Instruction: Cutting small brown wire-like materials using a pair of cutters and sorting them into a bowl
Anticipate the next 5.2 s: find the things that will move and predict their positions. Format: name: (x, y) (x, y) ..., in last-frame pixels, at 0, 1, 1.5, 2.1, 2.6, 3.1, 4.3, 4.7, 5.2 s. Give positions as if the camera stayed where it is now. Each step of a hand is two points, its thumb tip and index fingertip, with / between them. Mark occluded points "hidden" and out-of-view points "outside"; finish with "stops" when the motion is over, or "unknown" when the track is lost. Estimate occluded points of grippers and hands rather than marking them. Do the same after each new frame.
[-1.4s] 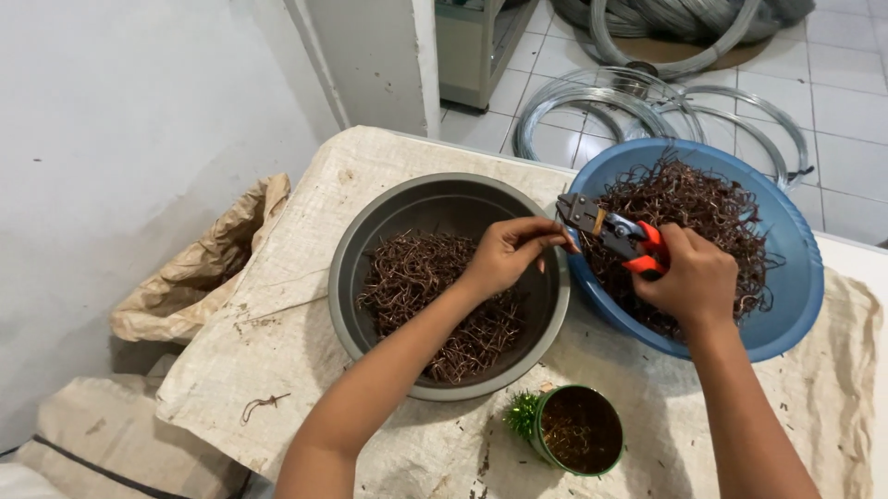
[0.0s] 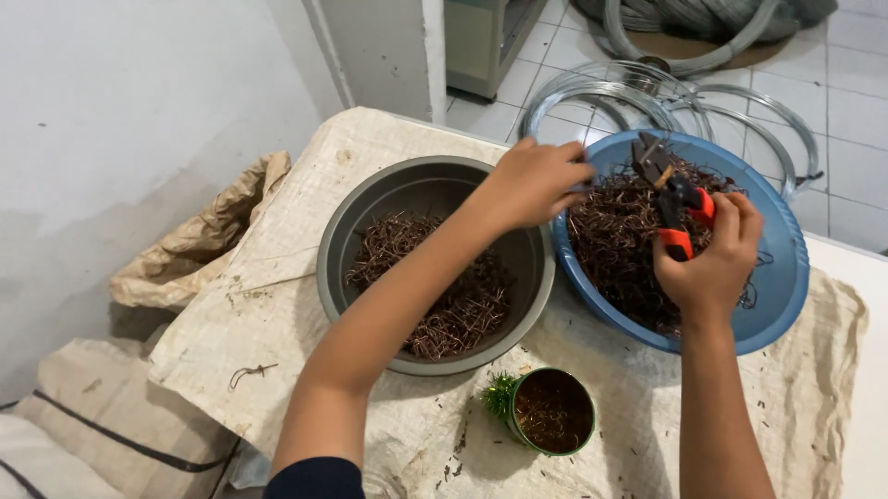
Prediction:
orange-handled wire cutters: (672, 194) (638, 200) (589, 223) (586, 229) (606, 212) (601, 210) (600, 217) (594, 214) (591, 211)
short brown wire piece: hidden hidden (520, 208) (523, 210) (538, 197) (545, 209) (544, 210) (539, 206) (540, 197)
left hand: (579, 198)/(588, 180) (480, 215)/(488, 208) (498, 201)/(504, 196) (508, 205)/(517, 201) (541, 245)/(533, 195) (540, 220)/(541, 215) (525, 226)/(538, 219) (520, 220)/(535, 213) (521, 216)/(535, 209)
right hand: (666, 234)/(712, 193) (640, 231)/(678, 188) (615, 254)/(635, 199) (620, 253)/(631, 206) (628, 246)/(647, 202) (624, 245)/(647, 194) (632, 240)/(649, 212) (622, 240)/(647, 223) (620, 248)/(647, 223)

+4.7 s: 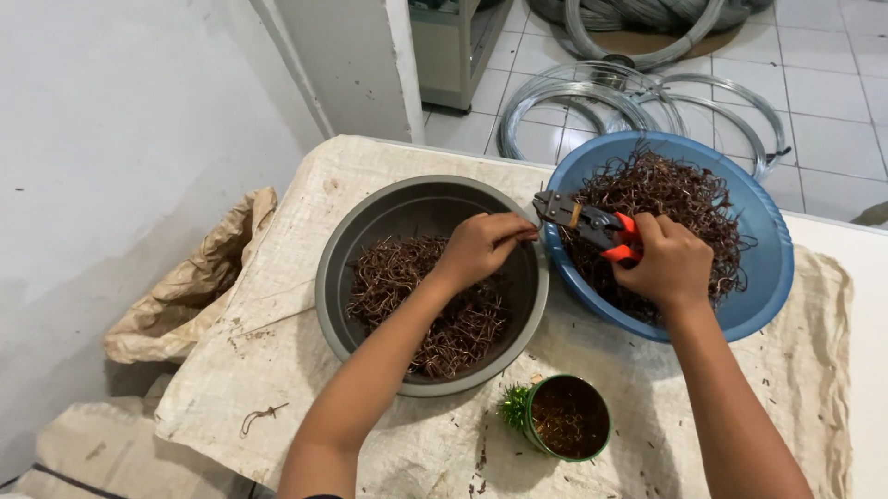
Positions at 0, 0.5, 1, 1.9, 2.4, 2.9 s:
orange-handled wire cutters: (590, 223) (586, 220) (632, 199) (600, 235) (589, 240) (582, 234)
short brown wire piece: (538, 223) (538, 214) (544, 212) (357, 388) stops
left hand: (519, 237)/(534, 230) (520, 233)/(533, 225) (530, 233)/(539, 229) (634, 274)/(619, 214) (620, 276)/(617, 212) (617, 259)/(603, 200)
right hand: (619, 245)/(642, 227) (618, 253)/(642, 227) (645, 238)/(684, 199) (616, 262)/(636, 206) (600, 273)/(626, 189) (595, 273)/(628, 184)

